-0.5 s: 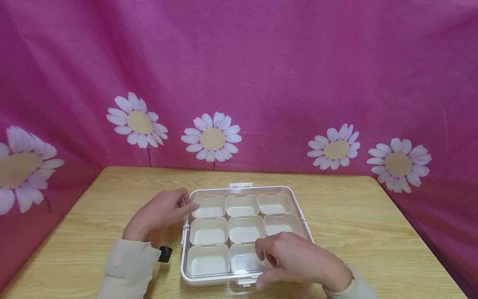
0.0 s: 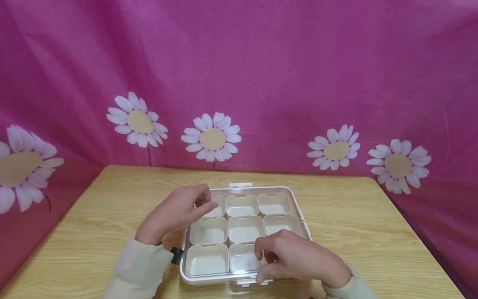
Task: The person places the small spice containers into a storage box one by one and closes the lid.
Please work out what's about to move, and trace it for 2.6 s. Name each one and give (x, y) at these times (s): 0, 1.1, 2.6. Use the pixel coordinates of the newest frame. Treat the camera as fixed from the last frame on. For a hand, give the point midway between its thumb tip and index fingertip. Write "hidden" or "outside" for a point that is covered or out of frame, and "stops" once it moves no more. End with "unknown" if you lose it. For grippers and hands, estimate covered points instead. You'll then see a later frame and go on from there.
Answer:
left hand: (217, 203) (249, 193) (252, 194)

